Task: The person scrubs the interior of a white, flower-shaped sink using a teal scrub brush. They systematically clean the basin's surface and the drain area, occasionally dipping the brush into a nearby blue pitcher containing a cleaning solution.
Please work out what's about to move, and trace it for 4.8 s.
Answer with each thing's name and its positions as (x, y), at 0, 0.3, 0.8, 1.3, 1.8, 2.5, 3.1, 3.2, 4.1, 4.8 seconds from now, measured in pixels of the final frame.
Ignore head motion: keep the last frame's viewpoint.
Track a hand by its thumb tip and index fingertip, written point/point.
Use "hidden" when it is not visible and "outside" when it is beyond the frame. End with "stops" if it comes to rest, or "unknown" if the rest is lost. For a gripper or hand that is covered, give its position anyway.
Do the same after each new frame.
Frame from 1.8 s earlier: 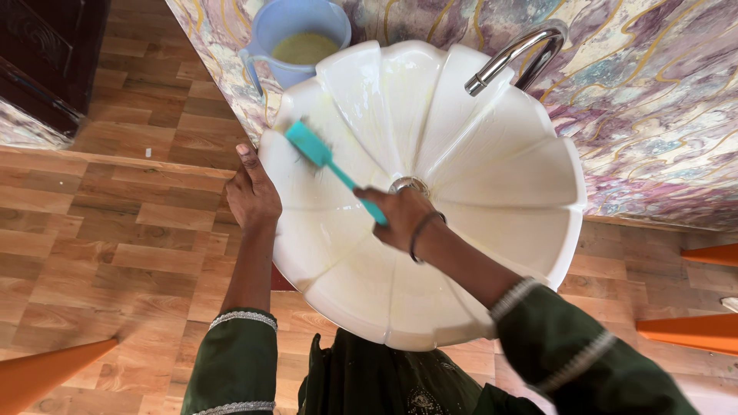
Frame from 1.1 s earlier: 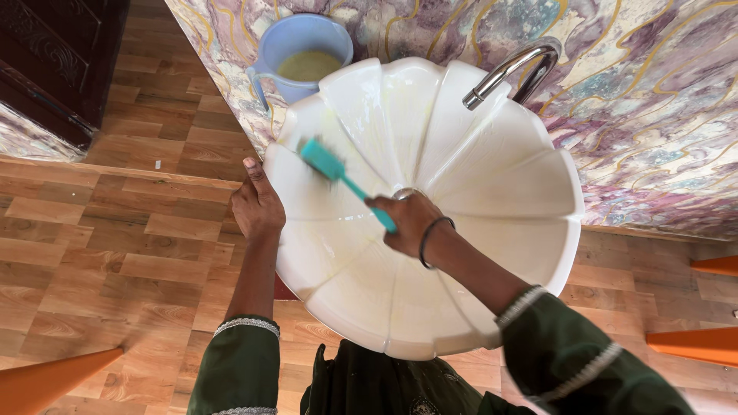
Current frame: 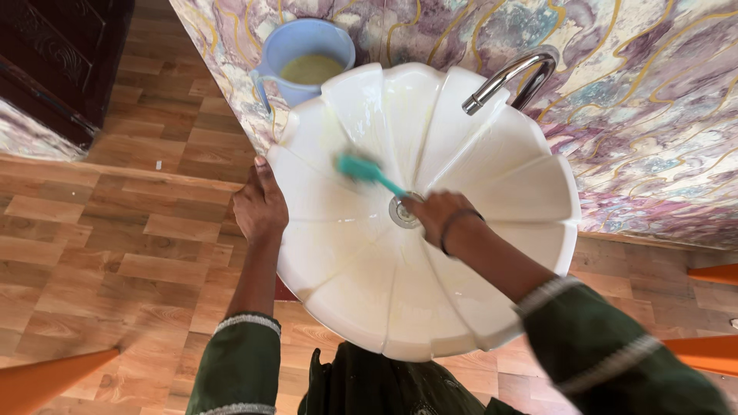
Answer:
teal scrub brush: (390, 186) (371, 168) (388, 169) (428, 218) (428, 220) (416, 133) (415, 136) (426, 173) (364, 161) (366, 178)
right hand: (431, 226)/(405, 198) (407, 212)/(388, 188) (427, 215)/(403, 186) (478, 246)/(451, 233) (475, 250)/(444, 230) (440, 184)/(425, 155) (445, 182)/(421, 152) (462, 207)/(433, 184) (401, 205)/(377, 180) (400, 226)/(382, 212)

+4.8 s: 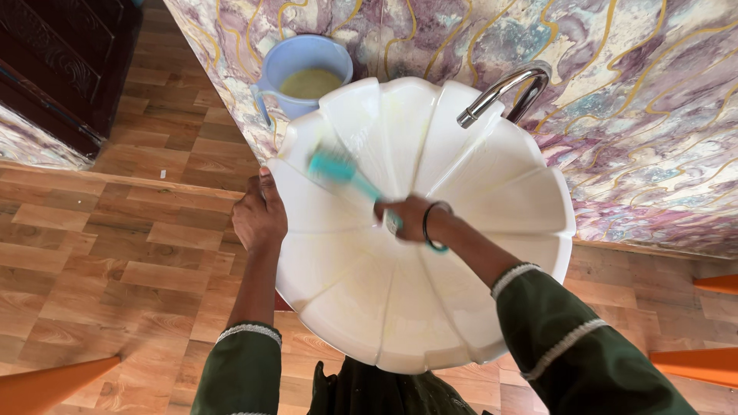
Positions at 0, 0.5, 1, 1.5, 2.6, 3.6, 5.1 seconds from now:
teal scrub brush: (364, 187) (351, 207) (394, 188) (363, 176) (346, 204) (345, 195) (393, 305)
left hand: (267, 171)/(266, 186) (264, 170)/(267, 183) (265, 169)/(269, 183) (264, 172)/(268, 183) (246, 168)/(258, 176) (234, 168)/(260, 179) (237, 163)/(261, 174)
right hand: (398, 234)/(380, 220) (383, 255)/(366, 242) (417, 214)/(412, 191) (391, 217)/(377, 186) (369, 233)/(358, 210) (369, 216)/(359, 198) (447, 327)/(414, 304)

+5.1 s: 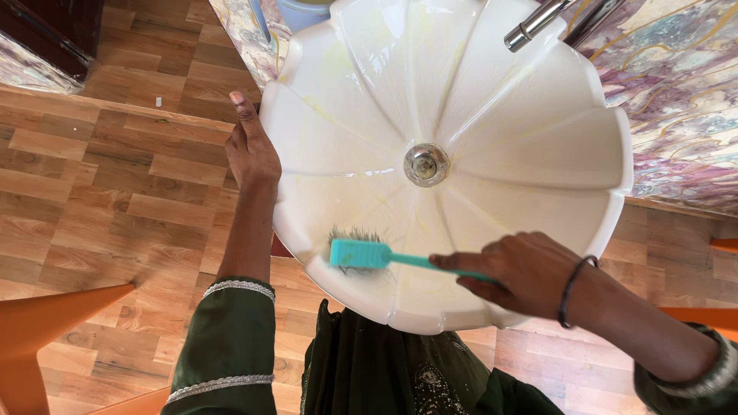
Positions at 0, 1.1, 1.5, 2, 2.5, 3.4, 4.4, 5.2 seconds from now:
teal scrub brush: (408, 259) (450, 197) (443, 160) (476, 118) (460, 193) (435, 94) (432, 164) (387, 124)
left hand: (233, 93)/(262, 108) (244, 92)/(254, 96) (245, 92)/(255, 93) (243, 93)/(255, 97) (243, 91)/(259, 99) stops
right hand: (467, 285)/(431, 259) (492, 224)/(468, 201) (478, 191)/(459, 165) (498, 156)/(484, 127) (509, 220)/(482, 198) (466, 130)/(454, 103) (469, 207)/(444, 171) (422, 166)/(402, 138)

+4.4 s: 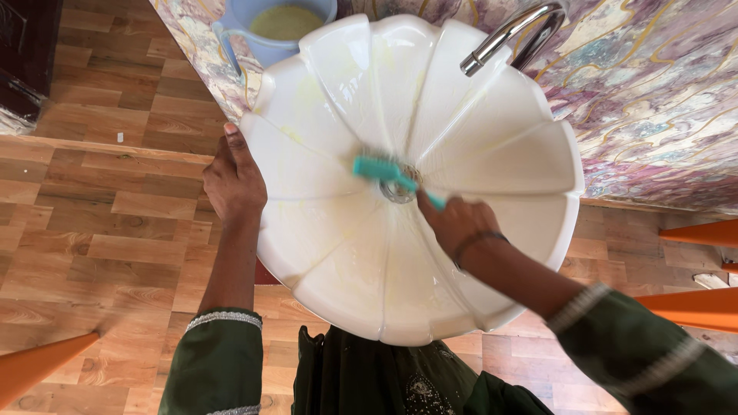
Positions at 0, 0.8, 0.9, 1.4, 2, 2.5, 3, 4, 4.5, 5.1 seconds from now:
teal scrub brush: (409, 183) (365, 148) (374, 168) (434, 188) (428, 172) (425, 174) (450, 178) (472, 144) (434, 145) (452, 150)
right hand: (447, 221)/(421, 189) (400, 185)/(379, 160) (412, 201)/(388, 175) (463, 208)/(459, 189) (441, 191)/(457, 192) (435, 191)/(458, 197) (465, 202)/(486, 204) (477, 169)/(500, 172) (443, 167)/(464, 174) (463, 169)/(487, 174)

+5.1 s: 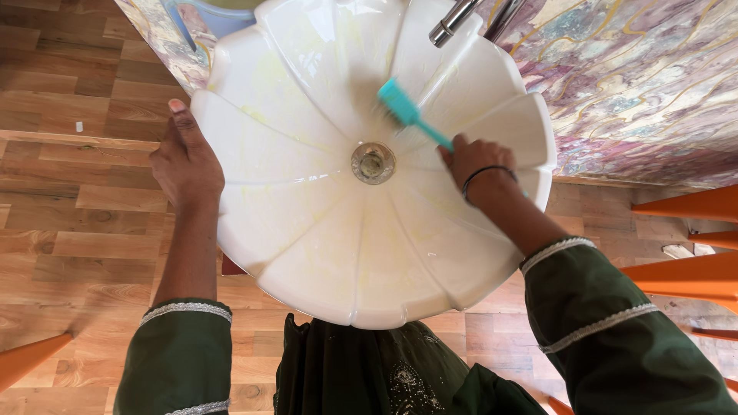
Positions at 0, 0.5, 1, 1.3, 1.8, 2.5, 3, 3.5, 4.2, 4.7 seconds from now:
teal scrub brush: (428, 129) (440, 108) (436, 96) (399, 145) (404, 153) (384, 82) (392, 126) (396, 153) (389, 137) (398, 156)
left hand: (178, 102)/(196, 110) (181, 104)/(195, 111) (182, 102)/(197, 112) (180, 102)/(199, 115) (178, 103)/(193, 110) (183, 105)/(198, 117) (180, 103)/(199, 117) (181, 106)/(198, 119) (184, 107)/(205, 130) (189, 110)/(203, 125)
right hand: (440, 148)/(464, 152) (448, 127)/(472, 133) (442, 116)/(465, 122) (416, 159)/(440, 161) (421, 168)/(438, 166) (393, 107)/(411, 108) (405, 144)/(419, 144) (412, 173)/(428, 173) (406, 151)/(417, 153) (415, 179)/(433, 180)

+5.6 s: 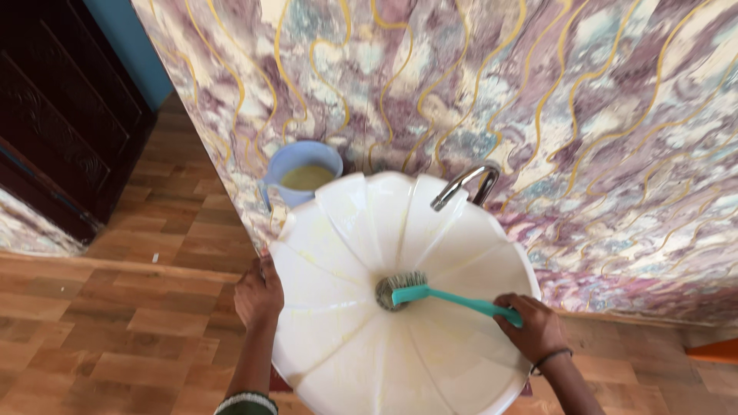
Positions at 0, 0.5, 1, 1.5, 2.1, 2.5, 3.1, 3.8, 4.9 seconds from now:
teal scrub brush: (447, 296) (443, 291) (444, 290) (443, 302) (441, 301) (443, 293) (432, 296) (395, 295) (391, 264)
right hand: (497, 316)/(499, 303) (488, 316)/(492, 297) (495, 312)/(496, 294) (498, 325)/(495, 310) (496, 320)/(493, 308) (500, 310)/(498, 296) (479, 311)/(481, 298) (437, 321)/(416, 302) (407, 293)/(399, 276)

